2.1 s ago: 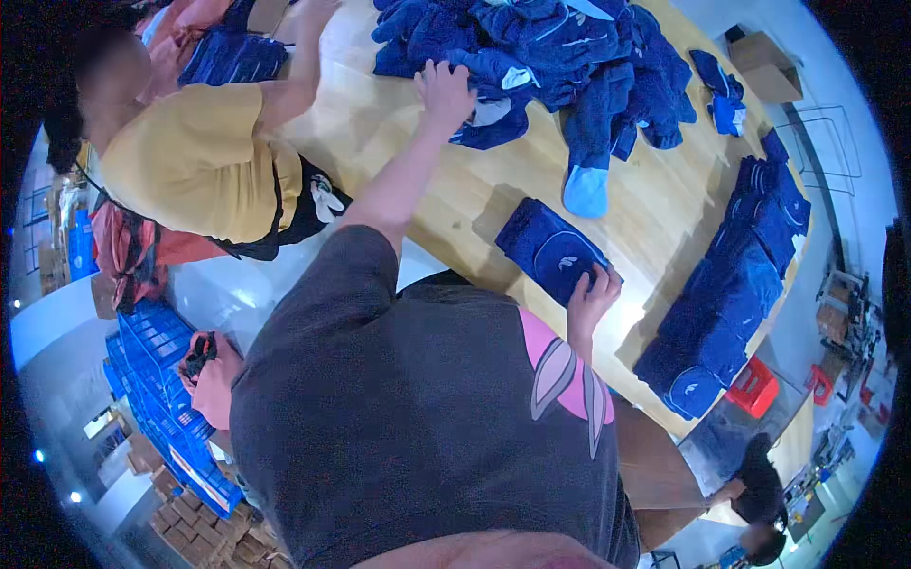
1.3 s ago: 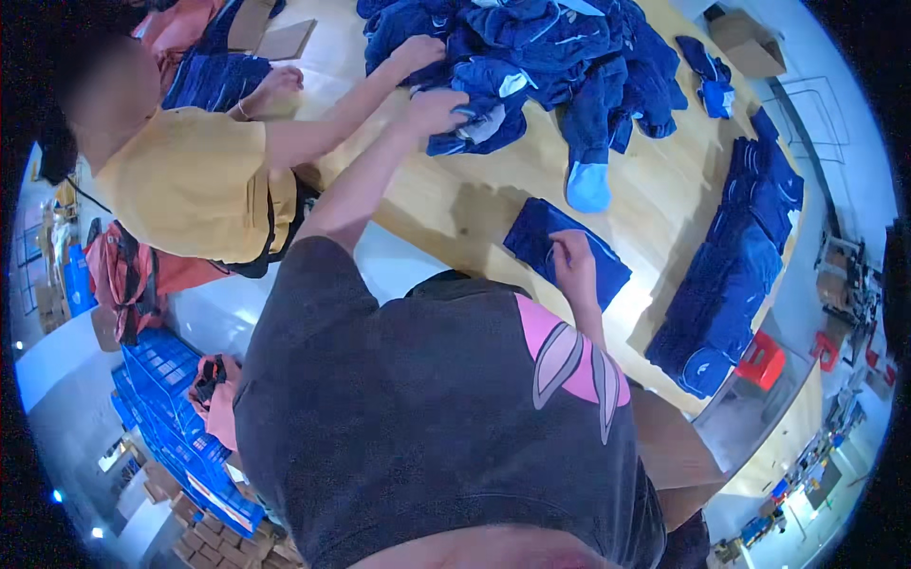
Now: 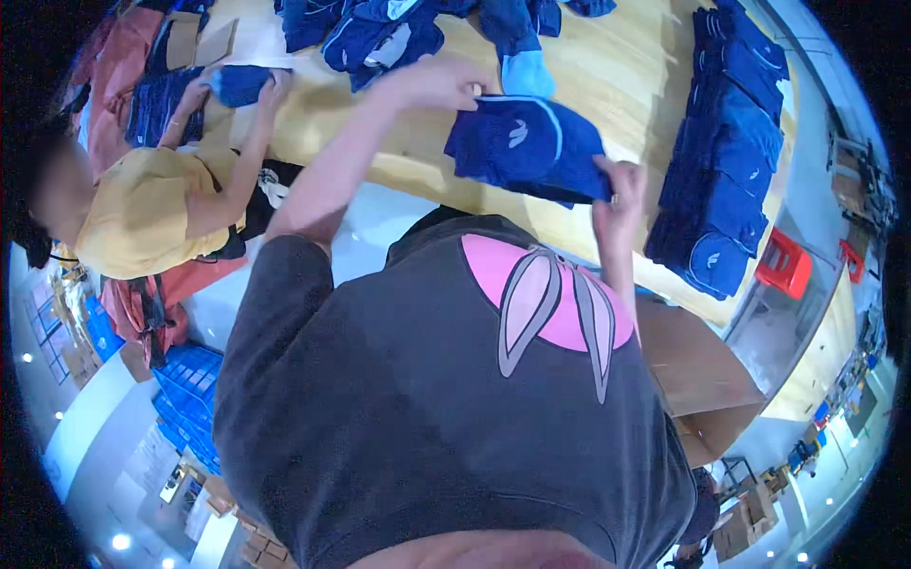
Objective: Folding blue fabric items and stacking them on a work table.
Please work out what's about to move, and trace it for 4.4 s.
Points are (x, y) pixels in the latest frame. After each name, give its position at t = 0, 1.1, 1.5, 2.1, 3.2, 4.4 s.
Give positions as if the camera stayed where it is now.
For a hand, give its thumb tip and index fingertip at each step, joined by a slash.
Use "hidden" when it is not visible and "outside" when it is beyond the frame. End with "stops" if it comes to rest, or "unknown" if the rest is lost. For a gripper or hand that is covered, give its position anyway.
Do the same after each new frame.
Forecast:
blue fabric sleeve with white logo: hidden hidden (359, 40) (362, 40) (390, 9) (540, 87)
left hand: (472, 94)/(472, 86) (498, 129)/(496, 101) (503, 127)/(503, 96) (371, 45)/(361, 47) outside (468, 68)/(499, 46)
right hand: (603, 186)/(603, 160) (558, 162)/(570, 143) (529, 155)/(536, 127) (530, 135)/(533, 119) (441, 21)/(442, 18) (628, 178)/(632, 140)

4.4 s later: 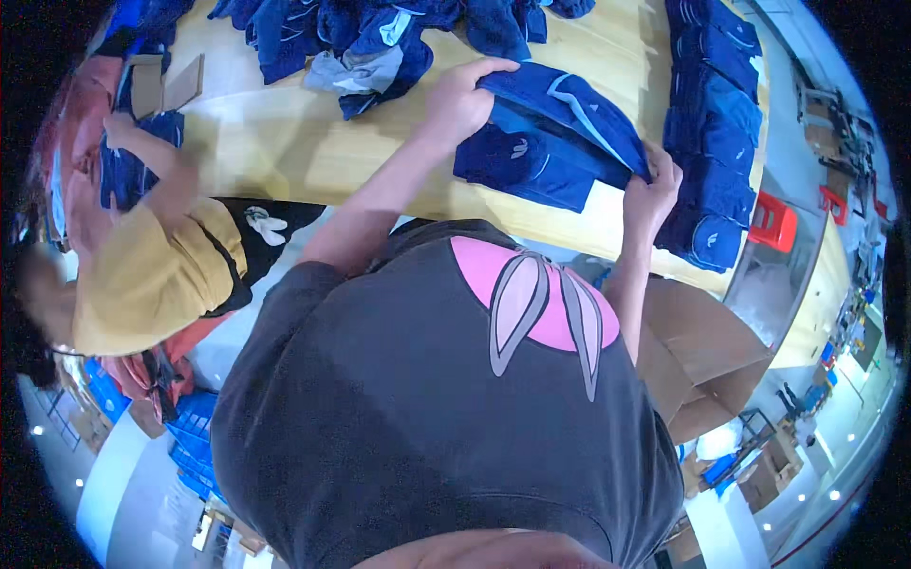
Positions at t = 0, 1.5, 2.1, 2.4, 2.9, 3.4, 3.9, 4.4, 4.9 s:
blue fabric sleeve with white logo: (567, 114) (516, 151) (521, 162) (521, 162) (521, 162) (521, 162) (521, 162) (521, 162) hidden
crumpled grey cloth: (350, 71) (351, 74) (312, 88) stops
blue fabric sleeve with pale underside: (393, 28) (393, 28) (389, 29) (401, 7) (451, 108) (525, 129) (535, 147) (539, 138) (525, 156)
left hand: (483, 93)/(512, 68) (365, 90)/(361, 74) (387, 46)/(379, 30) (393, 21)/(386, 13) (425, 76)/(439, 76) (481, 94)/(503, 96) (485, 144)/(487, 130) (450, 122)/(456, 107) (441, 152)/(451, 131)
right hand: (639, 182)/(640, 147) (555, 164)/(560, 144) (562, 169)/(565, 152) (569, 181)/(573, 166) (478, 124)/(480, 92) (581, 171)/(569, 155) (552, 177)/(570, 155) (634, 187)/(635, 168) (601, 196)/(605, 175)

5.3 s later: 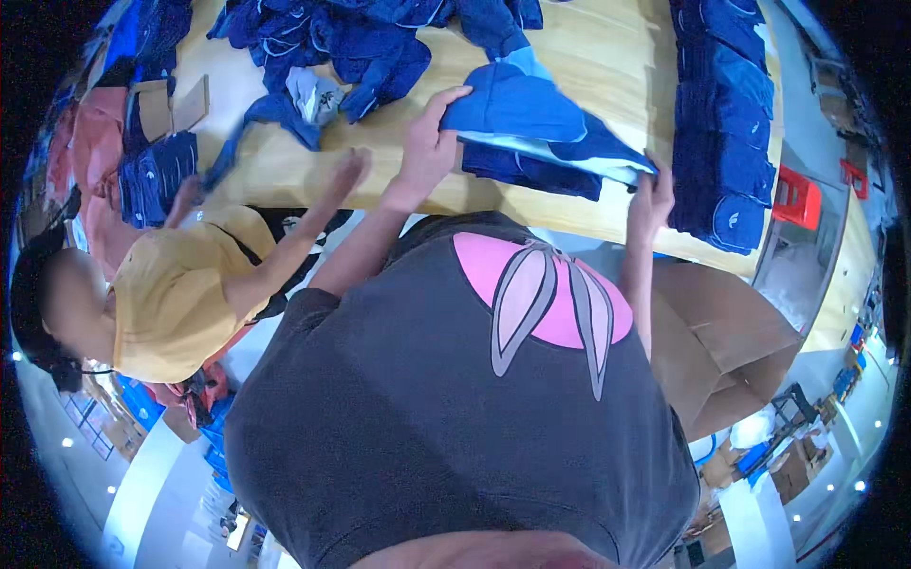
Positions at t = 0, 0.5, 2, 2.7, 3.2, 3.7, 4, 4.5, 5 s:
stack of folded blue fabric sleeves: (531, 169) (531, 169) (531, 169) (531, 169) (531, 169) (525, 158) (561, 138) (640, 3) outside
blue fabric sleeve with pale underside: (544, 125) (536, 147) (520, 140) (556, 153) (536, 146) (524, 154) (557, 135) outside outside
left hand: (458, 127)/(469, 89) (464, 142)/(477, 119) (348, 117)/(360, 103) (519, 131)/(528, 121) (483, 105)/(470, 90) (449, 124)/(471, 132) (482, 118)/(503, 120) (577, 3)/(571, 1) outside
right hand: (641, 177)/(644, 151) (617, 194)/(609, 168) (662, 182)/(668, 173) (587, 174)/(582, 164) (624, 187)/(619, 180) (585, 177)/(571, 168) (631, 149)/(610, 138) (628, 58)/(632, 56) (604, 76)/(619, 62)

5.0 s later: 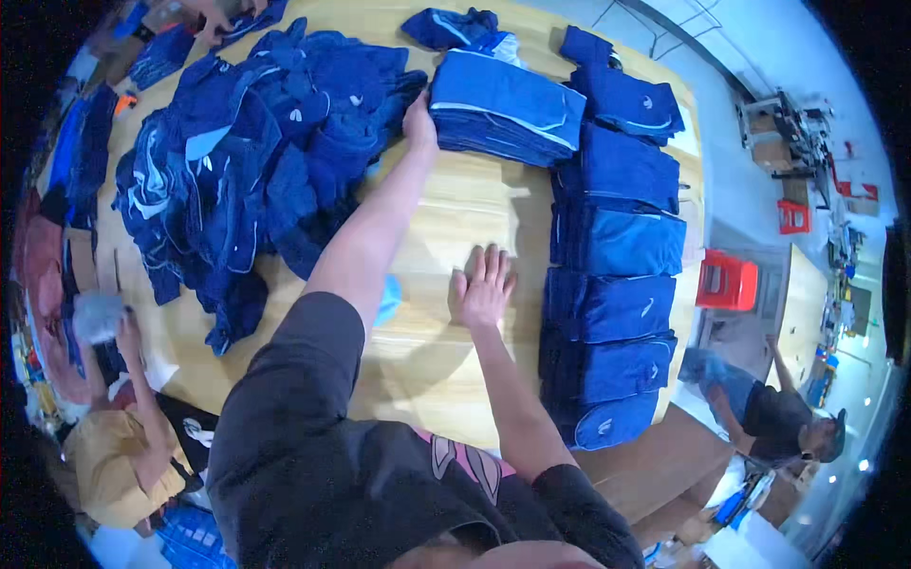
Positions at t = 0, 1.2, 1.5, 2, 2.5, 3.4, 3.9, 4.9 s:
stack of folded blue fabric sleeves: (505, 111) (484, 114) stops
blue fabric sleeve with pale underside: (507, 97) (512, 78) (512, 78) (512, 78) hidden hidden hidden hidden
blue fabric sleeve: hidden (255, 194) (233, 220) (362, 378) (376, 392) (392, 403) (385, 378) (384, 390)
blue fabric sleeve with white logo: hidden hidden hidden (260, 330) (260, 330) (260, 330) (265, 339) (231, 480)
left hand: (414, 96)/(426, 99) (298, 159)/(277, 138) (258, 226)/(254, 216) (350, 416)/(353, 411) (355, 388)/(353, 381) (367, 386)/(367, 370) (332, 358)/(327, 343) (278, 411)/(278, 369)
right hand: (460, 275)/(481, 250) (485, 152)/(527, 143) (492, 166)/(525, 144) (425, 338)/(445, 305) (390, 412)/(400, 401) (476, 392)/(475, 388) (430, 375)/(439, 366) (339, 408)/(338, 377)

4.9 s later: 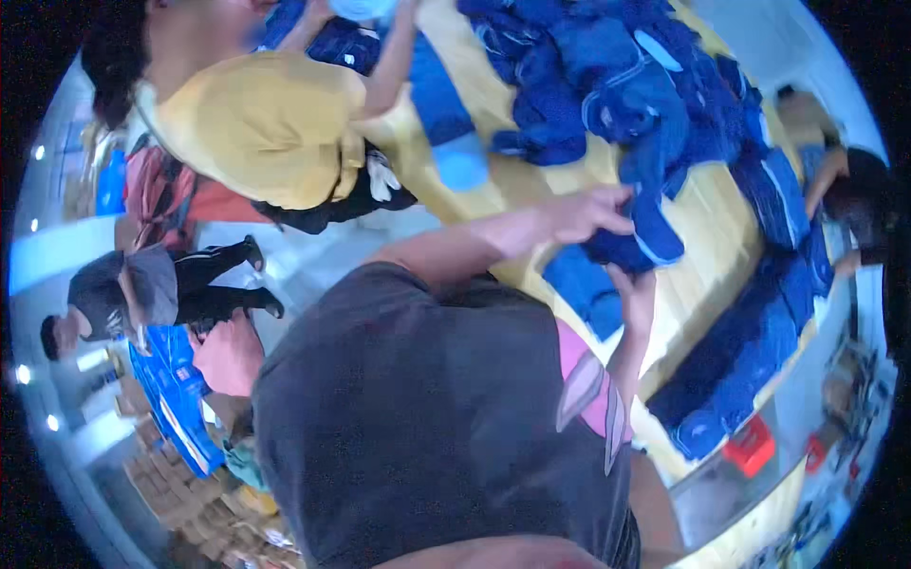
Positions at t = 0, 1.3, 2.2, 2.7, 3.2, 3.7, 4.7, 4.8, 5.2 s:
blue fabric sleeve with white logo: (635, 238) (667, 307) (597, 292) stops
blue fabric sleeve with light blue end: (538, 142) (538, 142) (538, 142) (566, 155) (559, 253) (608, 205) (562, 205) (558, 195) (545, 178)
left hand: (624, 229)/(650, 204) (596, 243)/(619, 222) (542, 237)/(541, 226) (559, 180)/(552, 173) (556, 237)/(565, 247) (549, 179)/(566, 179) (559, 194)/(563, 187) (543, 180)/(548, 175) (436, 138)/(442, 136)
right hand: (610, 272)/(619, 250) (679, 334)/(681, 328) (618, 327)/(619, 327) (630, 327)/(630, 324) (584, 259)/(578, 252) (643, 278)/(649, 269) (569, 218)/(584, 217) (581, 216)/(591, 216) (640, 269)/(651, 264)

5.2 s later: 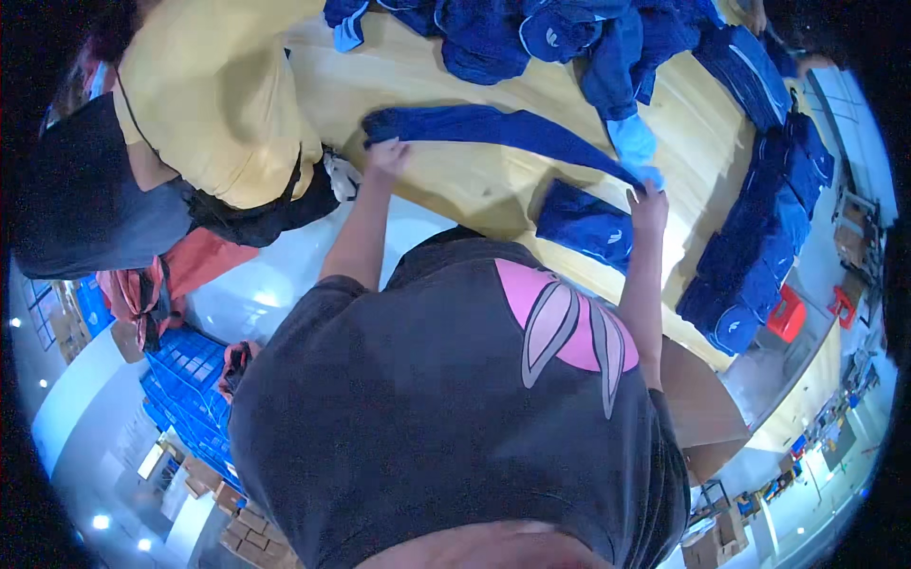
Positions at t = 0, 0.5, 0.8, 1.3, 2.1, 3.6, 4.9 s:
blue fabric sleeve with light blue end: (510, 129) (517, 128) (556, 124) (568, 128) (531, 160) (520, 151) (580, 223)
left hand: (385, 123)/(389, 119) (404, 93)/(411, 90) (386, 89)/(393, 84) (507, 90)/(508, 89) (438, 153)/(424, 141) (473, 137)/(466, 133) (521, 32)/(516, 37)
right hand: (629, 185)/(638, 177) (643, 178)/(646, 171) (687, 187)/(684, 176) (687, 186)/(683, 178) (674, 201)/(671, 190) (563, 162)/(574, 157) (634, 231)/(636, 227)

